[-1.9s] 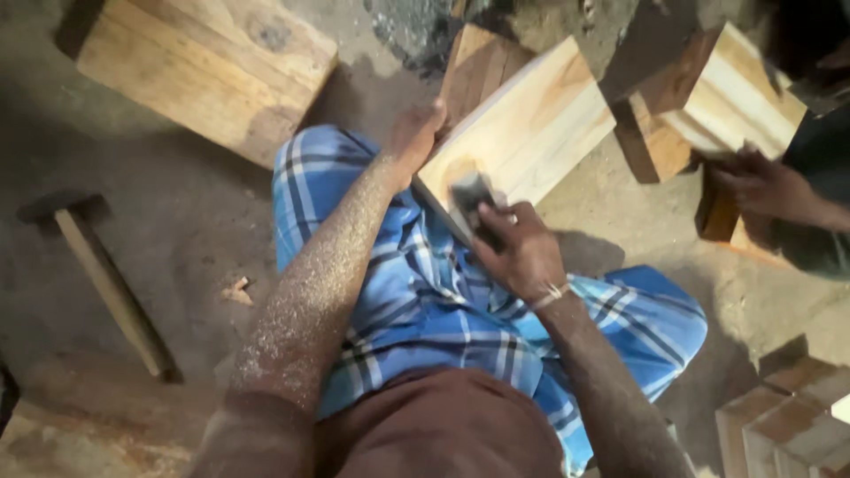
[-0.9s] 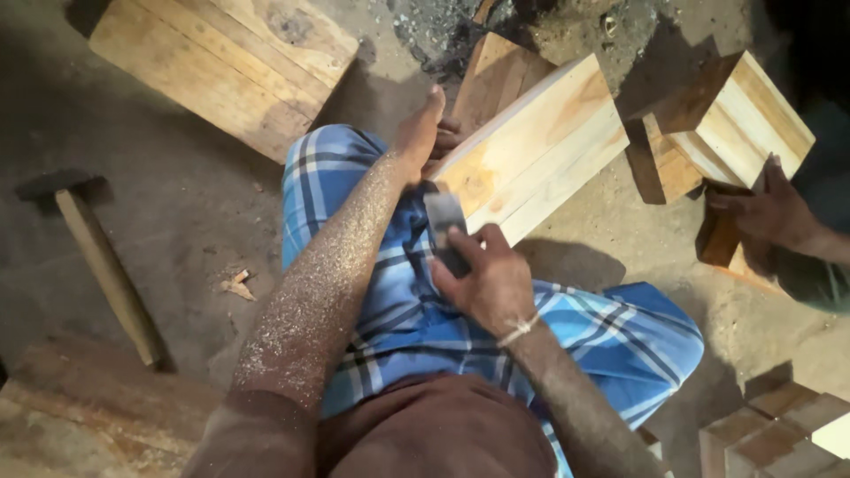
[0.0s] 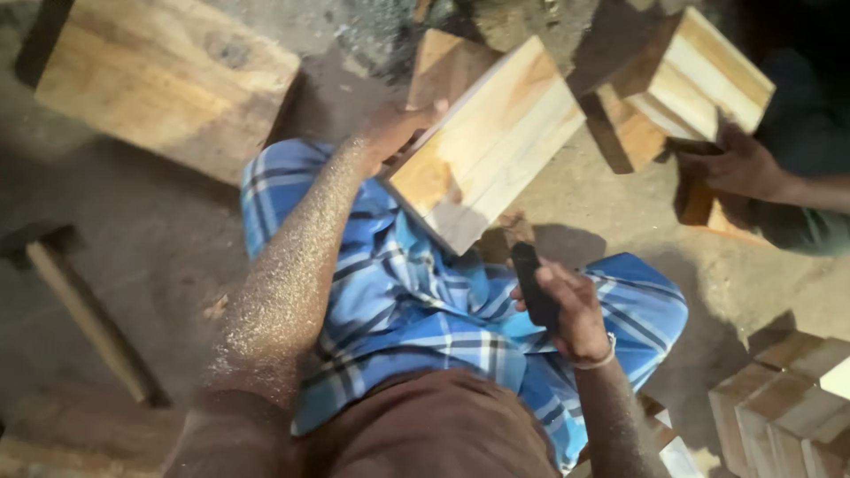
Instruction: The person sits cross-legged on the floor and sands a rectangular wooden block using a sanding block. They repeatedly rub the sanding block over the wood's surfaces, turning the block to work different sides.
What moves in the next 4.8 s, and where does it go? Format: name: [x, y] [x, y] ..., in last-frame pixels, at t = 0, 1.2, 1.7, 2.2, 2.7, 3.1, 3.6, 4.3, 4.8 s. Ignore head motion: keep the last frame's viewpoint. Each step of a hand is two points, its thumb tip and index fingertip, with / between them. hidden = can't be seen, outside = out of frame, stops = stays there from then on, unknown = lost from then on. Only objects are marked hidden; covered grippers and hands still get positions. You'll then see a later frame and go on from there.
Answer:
pale rectangular wooden block: [486, 143] [482, 171] [481, 156] [482, 153] [474, 163] [462, 167] [461, 168] [477, 161] [479, 156]
black-handled metal putty scraper: [529, 268] outside [489, 221] [458, 225] [515, 172] [546, 150] [577, 134] [539, 150] [519, 219]
left hand: [443, 110]/[416, 121] [454, 193]/[433, 142] [448, 154]/[432, 136] [453, 149]/[433, 131] [449, 153]/[433, 139] [440, 154]/[416, 129] [436, 157]/[414, 130] [454, 153]/[436, 130] [455, 148]/[435, 130]
right hand: [537, 272]/[517, 260] outside [492, 254]/[503, 216] [465, 257]/[464, 224] [520, 212]/[518, 183] [553, 185]/[552, 159] [579, 156]/[583, 131] [569, 169]/[548, 161] [518, 245]/[526, 213]

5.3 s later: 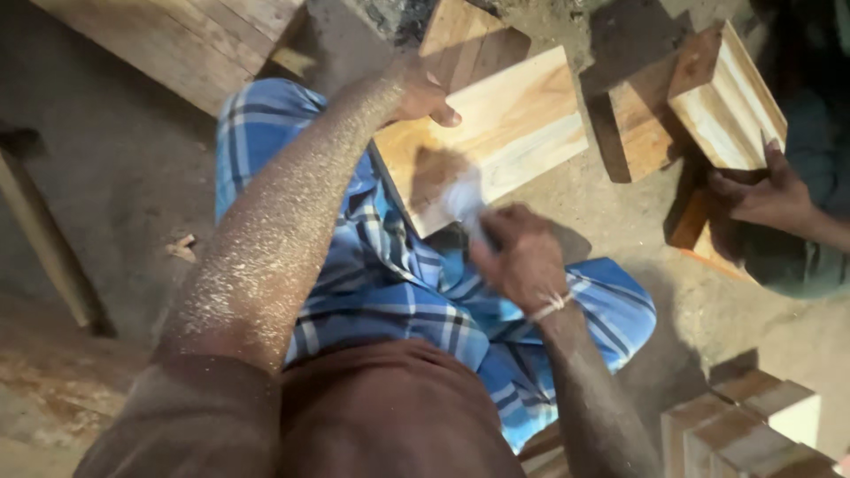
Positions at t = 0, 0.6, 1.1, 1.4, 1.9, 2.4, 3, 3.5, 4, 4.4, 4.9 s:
pale rectangular wooden block: [481, 139] [470, 146] [466, 147] [474, 143] [477, 144] [470, 147] [466, 145] [479, 137] [479, 130] [484, 121] [487, 116]
black-handled metal putty scraper: [471, 212] [553, 168] [592, 147] [450, 232] [493, 212] [555, 186] [583, 120] [414, 242] [585, 142] outside outside
left hand: [454, 123]/[436, 102] [446, 129]/[430, 112] [444, 132]/[424, 96] [450, 128]/[432, 103] [453, 127]/[437, 105] [448, 127]/[429, 93] [446, 127]/[436, 102] [455, 126]/[436, 102] [467, 124]/[434, 100] [499, 184]/[484, 87] [523, 162]/[481, 87]
right hand: [474, 242]/[479, 217] [552, 201]/[558, 178] [573, 171]/[587, 168] [469, 254]/[471, 231] [504, 237]/[513, 214] [562, 192]/[572, 181] [597, 154]/[602, 137] [414, 260]/[431, 247] [603, 161]/[604, 141] outside outside

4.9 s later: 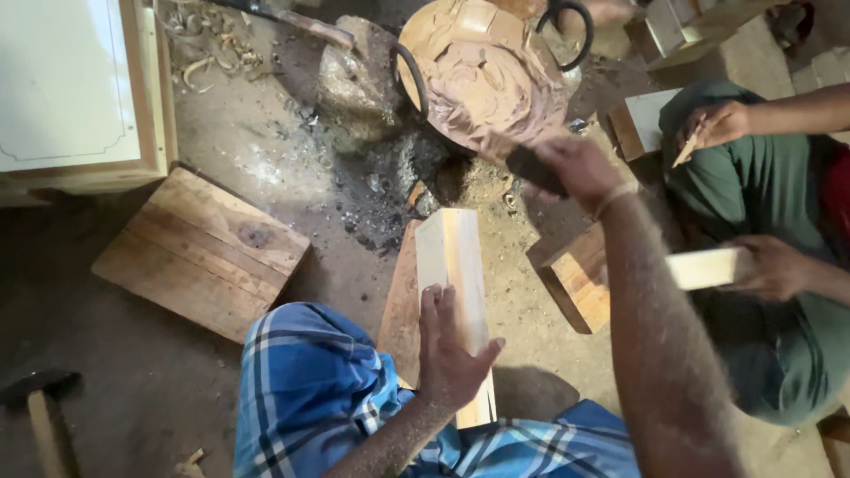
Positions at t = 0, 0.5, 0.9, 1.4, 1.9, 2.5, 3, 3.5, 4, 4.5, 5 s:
pale rectangular wooden block: [456, 308] [454, 303] [454, 302] [450, 290] [450, 286] [447, 289] [446, 289] [447, 289] [443, 291] [445, 291] [446, 305]
black-handled metal putty scraper: [525, 162] [483, 254] [481, 210] [493, 355] [522, 396] [516, 424] [508, 408] [474, 348] [500, 377] [522, 442] [540, 368]
left hand: [492, 340]/[447, 288] [452, 313]/[439, 284] [450, 313]/[438, 285] [442, 306]/[432, 280] [435, 296]/[427, 269] [432, 297]/[422, 269] [430, 297]/[420, 268] [431, 299]/[422, 272] [429, 298]/[421, 271] [468, 294]/[446, 232] [453, 324]/[473, 321]
right hand: [537, 157]/[527, 164] [485, 277]/[488, 249] [492, 247]/[485, 227] [515, 401]/[506, 377] [529, 431]/[521, 413] [530, 475]/[518, 446] [540, 461]/[519, 427] [480, 380]/[485, 353] [523, 438]/[501, 393] outside/[536, 464] [537, 390]/[542, 353]

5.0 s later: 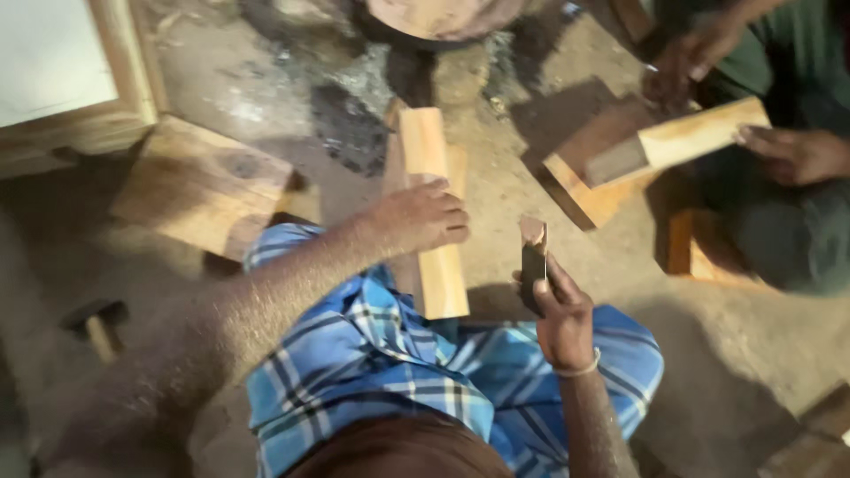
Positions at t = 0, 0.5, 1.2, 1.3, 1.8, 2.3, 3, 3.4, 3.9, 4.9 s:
pale rectangular wooden block: [430, 212] [432, 219] [429, 210] [430, 209] [427, 207] [413, 205] [471, 264] [445, 237] [448, 240] [450, 217]
black-handled metal putty scraper: [534, 263] [471, 125] [478, 281] [484, 302] [488, 336] [519, 94] [543, 103] [505, 230] [502, 188] [577, 261]
left hand: [440, 230]/[459, 224] [395, 283]/[417, 243] [396, 294]/[418, 247] [395, 292]/[418, 244] [402, 248]/[406, 209] [437, 199]/[363, 147] [467, 334]/[451, 312] [426, 342]/[415, 220] [439, 340]/[411, 218] [450, 275]/[486, 242]
right hand: [531, 283]/[536, 248] [468, 164]/[464, 139] [492, 329]/[486, 314] [495, 327]/[489, 309] [504, 378]/[490, 350] [542, 122]/[542, 113] [553, 123]/[546, 90] [508, 256]/[509, 219] [539, 247]/[499, 210] [578, 288]/[577, 249]

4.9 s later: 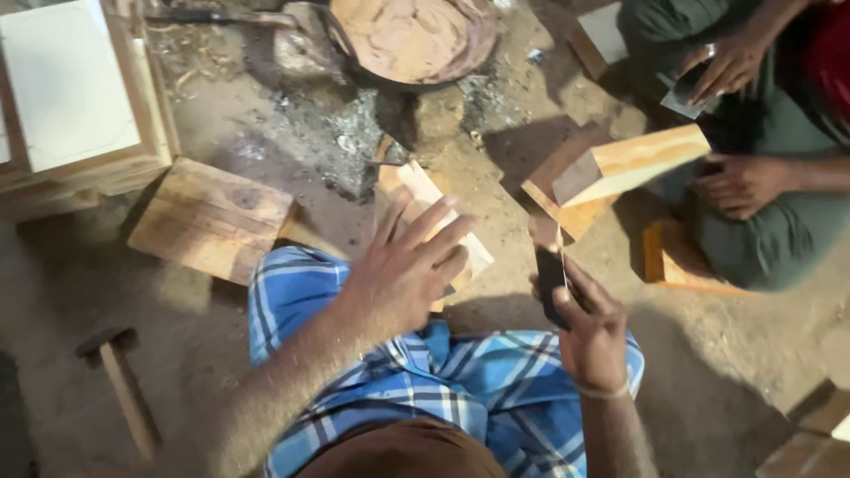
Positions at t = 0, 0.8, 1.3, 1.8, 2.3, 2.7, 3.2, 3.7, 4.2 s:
pale rectangular wooden block: [436, 232] [429, 234] [416, 222] [411, 229] [395, 245] [381, 242] [378, 245] [378, 243] [406, 216]
black-handled metal putty scraper: [551, 268] [465, 190] [545, 297] [543, 269] [506, 236] [510, 276] [511, 242] [521, 306] [493, 242]
left hand: [439, 283]/[467, 252] [463, 309]/[450, 258] [429, 285]/[394, 236] [385, 260]/[380, 207] [372, 275]/[371, 225] [360, 277]/[359, 229] [356, 282]/[357, 233] [369, 283]/[371, 246] [423, 180]/[374, 176]
right hand: [554, 291]/[551, 258] [524, 238]/[481, 206] [571, 338]/[562, 312] [548, 308]/[552, 278] [500, 277]/[503, 249] [530, 318]/[509, 284] [517, 270]/[515, 247] [538, 326]/[530, 305] [503, 249]/[497, 225]

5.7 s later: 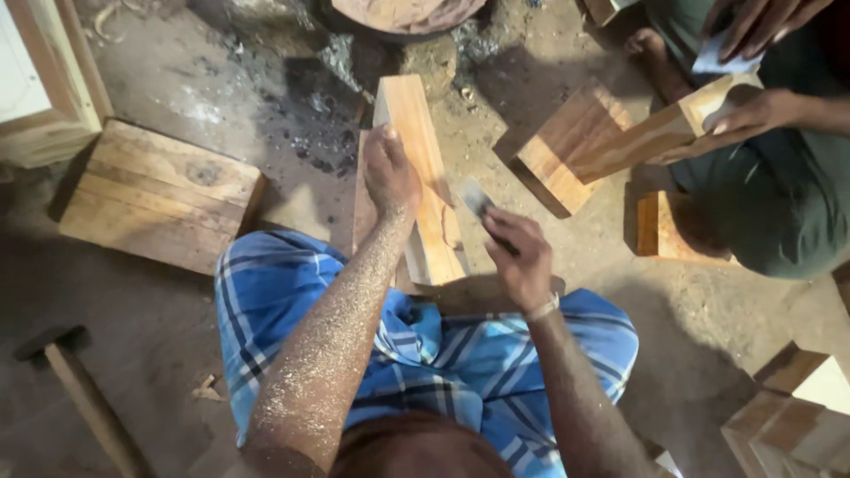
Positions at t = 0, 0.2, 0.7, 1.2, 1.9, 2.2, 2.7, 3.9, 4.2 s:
pale rectangular wooden block: [418, 181] [423, 181] [420, 179] [400, 190] [379, 203] [379, 203] [403, 206] [395, 193] [395, 192]
black-handled metal putty scraper: [487, 215] [457, 126] [493, 292] [523, 83] [445, 1] [443, 59] [439, 149] [465, 250] [480, 300]
left hand: [391, 130]/[388, 126] [392, 126]/[388, 124] [409, 133]/[386, 127] [433, 205]/[449, 174] [496, 315]/[529, 274] [494, 338]/[517, 295] [392, 230]/[370, 206] [391, 223]/[367, 205] [404, 190]/[351, 157]
right hand: [488, 245]/[484, 222] [469, 167]/[459, 145] [514, 331]/[491, 308] [518, 109]/[524, 75] [467, 14]/[454, 7] [456, 26]/[454, 35] [444, 170]/[438, 139] [492, 295]/[472, 274] [512, 343]/[484, 316]

